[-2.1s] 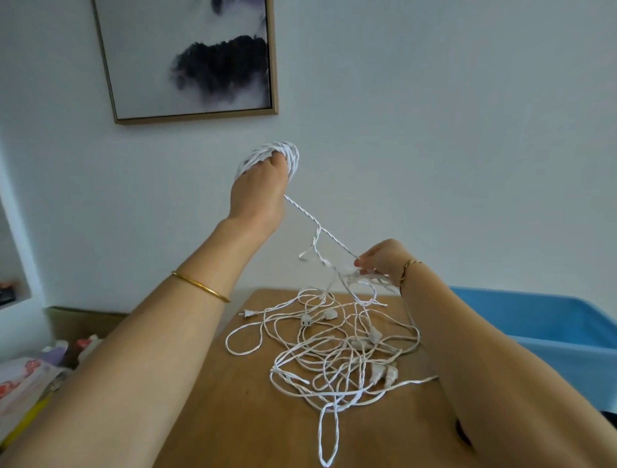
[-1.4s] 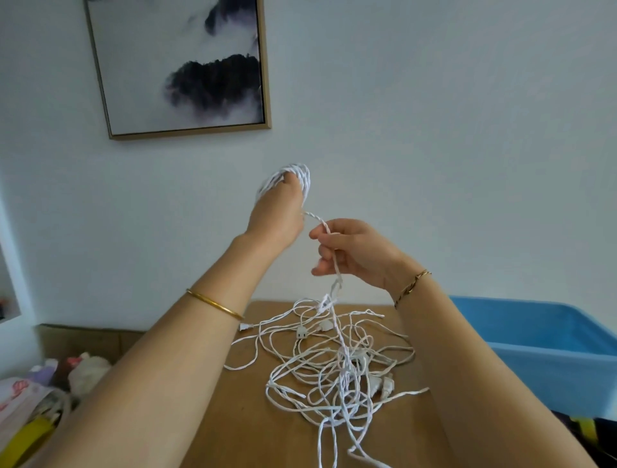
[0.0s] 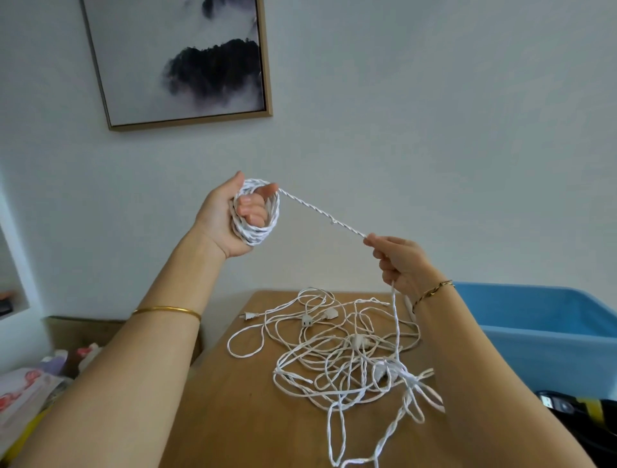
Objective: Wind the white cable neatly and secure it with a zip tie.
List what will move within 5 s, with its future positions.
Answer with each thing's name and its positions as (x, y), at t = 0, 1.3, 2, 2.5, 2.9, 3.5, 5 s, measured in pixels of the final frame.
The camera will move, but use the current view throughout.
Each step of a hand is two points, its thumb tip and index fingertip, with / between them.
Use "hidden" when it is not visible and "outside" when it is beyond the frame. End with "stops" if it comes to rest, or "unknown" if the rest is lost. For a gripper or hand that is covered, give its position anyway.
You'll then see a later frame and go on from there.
white twisted cable with plug: (255, 214) (244, 215) (242, 215) (244, 209) (259, 198) (265, 197) (269, 197)
left hand: (249, 173)/(278, 188) (213, 185)/(253, 186) (217, 191)/(246, 189) (226, 178)/(257, 173) (244, 168)/(273, 162) (249, 167)/(279, 163) (253, 170)/(281, 162)
right hand: (367, 238)/(366, 245) (353, 245)/(341, 272) (355, 203)/(348, 226) (346, 163)/(334, 187) (326, 149)/(336, 157) (324, 177)/(322, 183) (341, 206)/(328, 207)

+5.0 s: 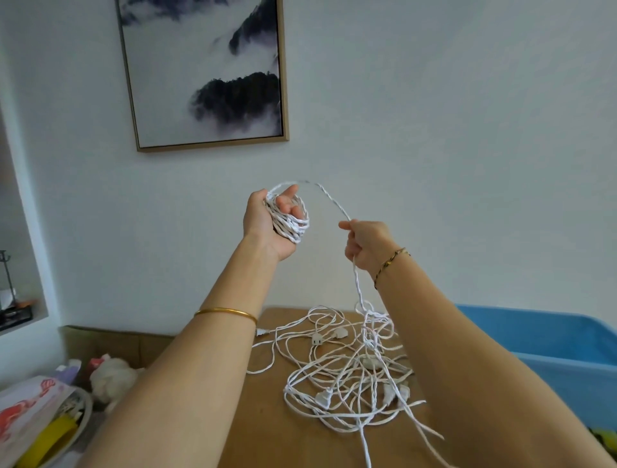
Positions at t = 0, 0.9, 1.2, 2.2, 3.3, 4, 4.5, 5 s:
white twisted cable with plug: (287, 218) (296, 222) (303, 268) (293, 205) (235, 189) (295, 229) (292, 238) (315, 263)
left hand: (273, 194)/(299, 187) (307, 227)/(304, 244) (335, 253)/(331, 274) (311, 215)/(301, 222) (245, 206)/(227, 191) (293, 246)/(295, 239) (287, 260)/(287, 255) (319, 288)/(317, 276)
right hand: (354, 228)/(342, 229) (327, 255)/(323, 258) (335, 237)/(339, 225) (332, 254)/(318, 276) (364, 317)/(370, 317) (338, 267)/(344, 269) (372, 300)/(365, 304) (340, 268)/(338, 278)

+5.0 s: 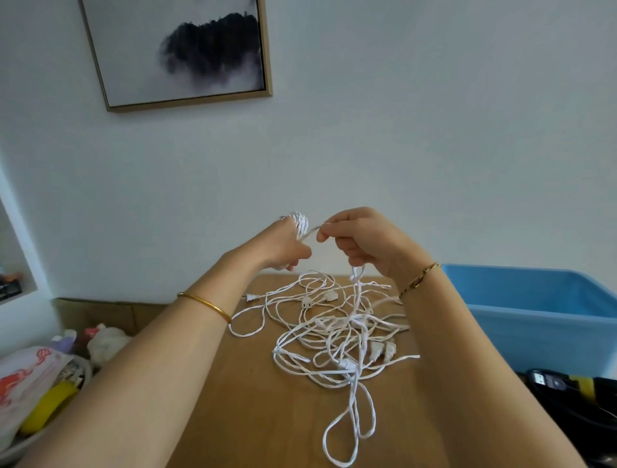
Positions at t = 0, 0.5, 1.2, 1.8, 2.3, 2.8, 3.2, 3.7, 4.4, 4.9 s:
white twisted cable with plug: (299, 224) (302, 239) (275, 200) (297, 227) (301, 244) (288, 208) (280, 196) (301, 220) (291, 236) (295, 218)
left hand: (304, 251)/(303, 238) (312, 206)/(340, 251) (257, 171)/(270, 173) (308, 241)/(297, 239) (320, 225)/(334, 257) (273, 170)/(307, 177) (295, 180)/(299, 198) (324, 252)/(305, 231) (298, 211)/(321, 237) (291, 186)/(320, 201)
right hand: (324, 227)/(321, 238) (339, 221)/(341, 236) (340, 243)/(328, 258) (359, 214)/(371, 233) (353, 204)/(357, 236) (326, 234)/(319, 253) (323, 224)/(312, 263) (327, 232)/(331, 231) (322, 237)/(325, 240) (344, 240)/(332, 237)

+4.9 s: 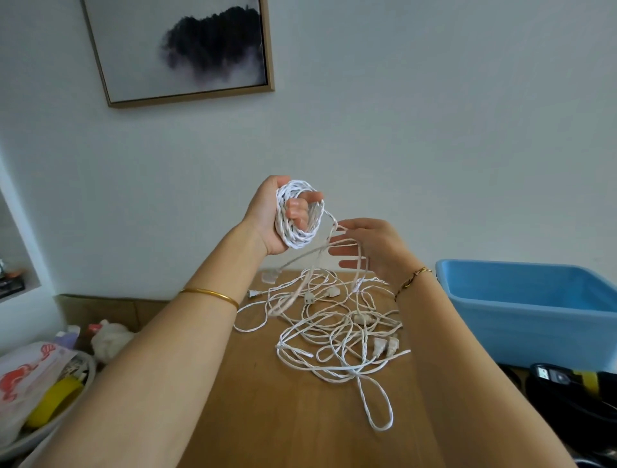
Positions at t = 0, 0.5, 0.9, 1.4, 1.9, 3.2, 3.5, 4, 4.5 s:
white twisted cable with plug: (299, 212) (279, 191) (268, 169) (302, 208) (276, 195) (296, 220) (290, 196) (270, 189) (303, 234)
left hand: (295, 181)/(323, 195) (267, 159)/(297, 167) (255, 137)/(287, 148) (300, 175)/(330, 187) (272, 169)/(279, 183) (307, 200)/(324, 231) (284, 167)/(300, 173) (277, 170)/(280, 192) (323, 250)/(306, 256)
right hand: (348, 234)/(335, 232) (367, 284)/(358, 291) (373, 298)/(376, 303) (338, 227)/(328, 235) (325, 256)/(320, 256) (351, 197)/(348, 219) (338, 202)/(329, 223) (315, 243)/(315, 248) (373, 213)/(355, 209)

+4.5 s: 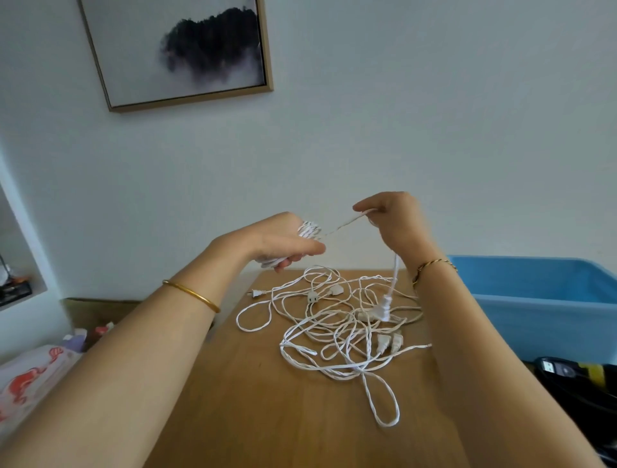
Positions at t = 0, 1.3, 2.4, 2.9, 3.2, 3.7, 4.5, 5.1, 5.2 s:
white twisted cable with plug: (305, 233) (274, 214) (380, 336) (391, 361) (388, 363) (394, 359) (392, 352) (349, 325) (344, 323)
black strap tie: hidden hidden (506, 379) (506, 379) (506, 379) (506, 379) (486, 350) (384, 309) (372, 314)
left hand: (324, 248)/(308, 255) (284, 191)/(283, 211) (396, 307)/(391, 320) (400, 331)/(407, 342) (392, 309)/(396, 334) (389, 317)/(385, 327) (385, 307)/(381, 319) (336, 282)/(334, 293) (331, 281)/(329, 294)
right hand: (374, 211)/(355, 206) (320, 247)/(320, 269) (399, 307)/(401, 305) (409, 332)/(412, 330) (404, 333)/(406, 332) (462, 344)/(455, 334) (492, 369)/(485, 354) (396, 304)/(388, 305) (372, 303)/(375, 308)

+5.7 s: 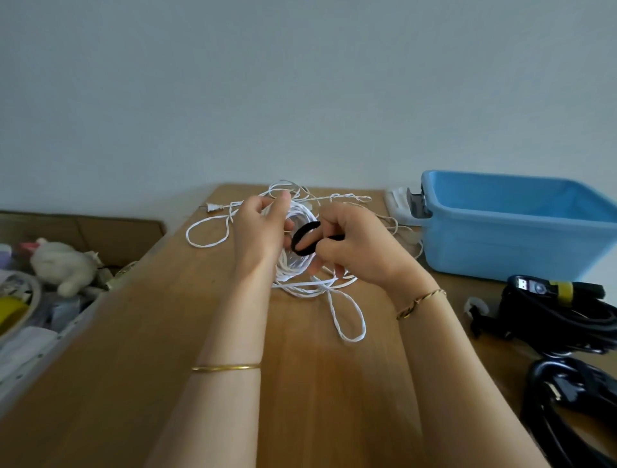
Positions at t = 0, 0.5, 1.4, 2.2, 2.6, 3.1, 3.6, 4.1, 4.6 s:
white twisted cable with plug: (297, 241) (304, 237) (307, 239) (298, 239) (298, 238) (294, 239) (296, 240) (305, 242) (315, 245)
black strap tie: (308, 235) (320, 243) (325, 220) (315, 224) (321, 215) (313, 226) (319, 221) (333, 209) (356, 203)
left hand: (283, 190)/(281, 205) (299, 187)/(295, 203) (303, 185)/(296, 198) (295, 182)/(290, 201) (291, 180)/(290, 201) (292, 180)/(288, 201) (294, 184)/(280, 181) (297, 186)/(300, 185) (330, 215)/(328, 200)
right hand: (328, 249)/(336, 240) (333, 231)/(338, 219) (335, 215)/(325, 204) (317, 226)/(312, 218) (323, 214)/(317, 210) (313, 231)/(308, 226) (322, 224)/(318, 223) (319, 209)/(329, 208) (336, 198)/(347, 205)

